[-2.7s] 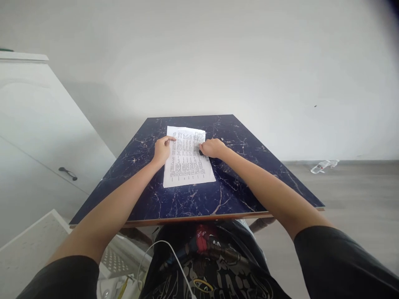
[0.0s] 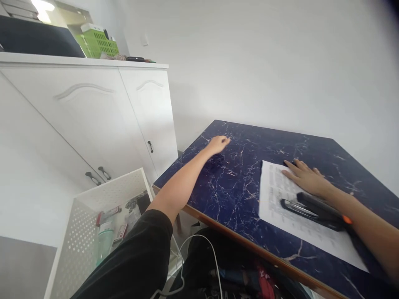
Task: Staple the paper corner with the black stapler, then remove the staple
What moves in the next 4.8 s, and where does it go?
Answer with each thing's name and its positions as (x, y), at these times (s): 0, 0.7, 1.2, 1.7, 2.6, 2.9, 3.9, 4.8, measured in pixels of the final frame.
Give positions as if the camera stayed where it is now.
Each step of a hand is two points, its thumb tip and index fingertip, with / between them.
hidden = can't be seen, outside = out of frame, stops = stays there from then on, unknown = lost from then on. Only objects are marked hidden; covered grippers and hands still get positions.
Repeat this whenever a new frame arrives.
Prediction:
printed white paper sheets: (302, 208) (211, 173) (215, 175) (209, 175) (209, 175) (209, 174) (210, 170) (220, 173)
black stapler with orange button: (317, 211) (214, 173) (217, 175) (214, 175) (214, 175) (214, 175) (215, 171) (226, 175)
left hand: (231, 140)/(227, 145) (189, 125)/(185, 135) (198, 128)/(191, 136) (202, 129)/(195, 136) (198, 129)/(190, 137) (198, 128)/(190, 136) (199, 129)/(192, 136) (203, 132)/(196, 136)
right hand: (279, 169)/(281, 161) (208, 150)/(216, 144) (210, 150)/(216, 144) (210, 148)/(211, 143) (213, 146)/(212, 142) (215, 147)/(214, 141) (233, 140)/(228, 141) (238, 168)/(233, 157)

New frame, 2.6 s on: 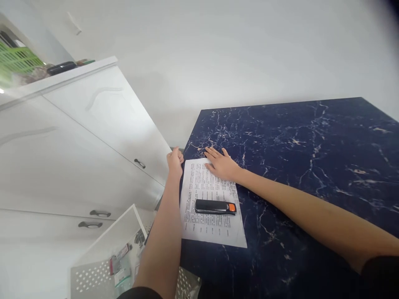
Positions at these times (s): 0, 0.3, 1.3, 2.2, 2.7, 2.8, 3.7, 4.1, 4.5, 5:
printed white paper sheets: (211, 199) (210, 198) (210, 196) (222, 202) (266, 221) stops
black stapler with orange button: (216, 207) (215, 205) (216, 205) (231, 214) (288, 244) stops
left hand: (180, 145)/(174, 159) (180, 145)/(174, 158) (182, 145)/(175, 157) (188, 148)/(181, 157) unknown
right hand: (206, 164)/(204, 153) (208, 164)/(205, 152) (229, 150)/(223, 151) (244, 195)/(234, 176) (299, 215)/(282, 193) (308, 218)/(291, 205) (312, 223)/(298, 218) (309, 218)/(292, 206) (301, 212)/(286, 189) (301, 212)/(287, 188)

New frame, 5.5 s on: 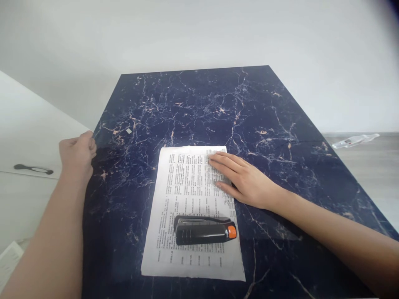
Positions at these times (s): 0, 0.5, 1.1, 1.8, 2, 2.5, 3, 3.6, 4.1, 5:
right hand: (218, 185)/(208, 163) (218, 185)/(208, 163) (216, 197)/(210, 158) (216, 193)/(208, 160) (218, 187)/(207, 162) (224, 205)/(214, 203) (224, 194)/(218, 192) (226, 197)/(219, 196) (224, 194)/(213, 188) (225, 196)/(220, 195)

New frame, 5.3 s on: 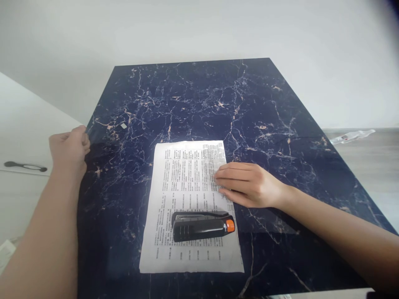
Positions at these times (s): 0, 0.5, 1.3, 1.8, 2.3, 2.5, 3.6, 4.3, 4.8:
black stapler with orange button: (203, 226) (203, 226) (203, 226) (203, 226) (203, 226) (203, 226) (203, 225) (222, 192) (225, 194)
right hand: (223, 191)/(217, 190) (223, 190)/(218, 188) (223, 188)/(222, 189) (223, 189)/(223, 190) (224, 185)/(225, 188) (224, 185)/(225, 187) (208, 248)/(190, 210) (220, 202)/(210, 183) (235, 213)/(217, 183)

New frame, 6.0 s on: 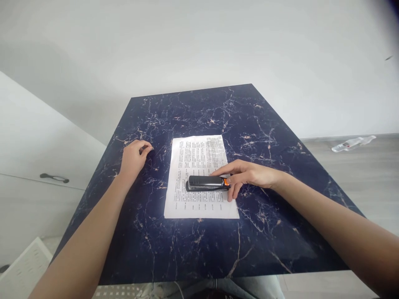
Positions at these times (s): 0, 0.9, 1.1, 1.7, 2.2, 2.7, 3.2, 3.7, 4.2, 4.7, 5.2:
black stapler with orange button: (208, 184) (211, 180) (214, 175) (215, 172) (215, 169) (213, 168) (211, 170) (208, 177) (208, 175) stops
small silver staple strip: (148, 152) (148, 152) (148, 152) (148, 152) (148, 152) (148, 152) (148, 152) (148, 152) (148, 152) (150, 150) (177, 161)
left hand: (151, 147)/(152, 149) (150, 149)/(151, 144) (167, 156)/(170, 151) (187, 185)/(189, 166) (189, 176)/(189, 162) (187, 166)/(190, 163) (172, 158)/(177, 158) (194, 195)/(205, 194) (191, 188)/(198, 185) (150, 151)/(155, 148) (178, 161)/(182, 159)
right hand: (228, 182)/(208, 176) (230, 181)/(210, 175) (233, 176)/(216, 171) (233, 173)/(217, 168) (221, 174)/(216, 170) (223, 178)/(211, 178) (213, 179)/(211, 171) (207, 203)/(202, 186) (211, 186)/(205, 181) (259, 134)/(258, 135) (211, 176)/(206, 163)

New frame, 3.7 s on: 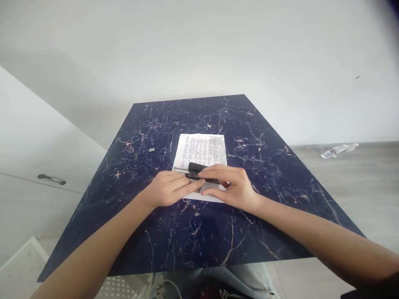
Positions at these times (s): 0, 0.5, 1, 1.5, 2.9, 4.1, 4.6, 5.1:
black stapler with orange button: (204, 174) (204, 172) (204, 172) (205, 172) (206, 172) (205, 172) (233, 146) (245, 150)
small silver staple strip: (152, 149) (152, 149) (151, 151) (177, 159) hidden hidden hidden hidden
left hand: (192, 188)/(202, 187) (189, 182)/(196, 180) (152, 152)/(155, 150) (178, 159)/(181, 158) (185, 175)/(187, 175) (188, 170)/(187, 171) (181, 163)/(174, 158) (175, 164)/(176, 157)
right hand: (203, 193)/(199, 178) (207, 179)/(202, 175) (251, 138)/(250, 138) (207, 173)/(203, 161) (207, 178)/(203, 169) (206, 177)/(203, 168) (232, 149)/(228, 138) (243, 151)/(239, 144)

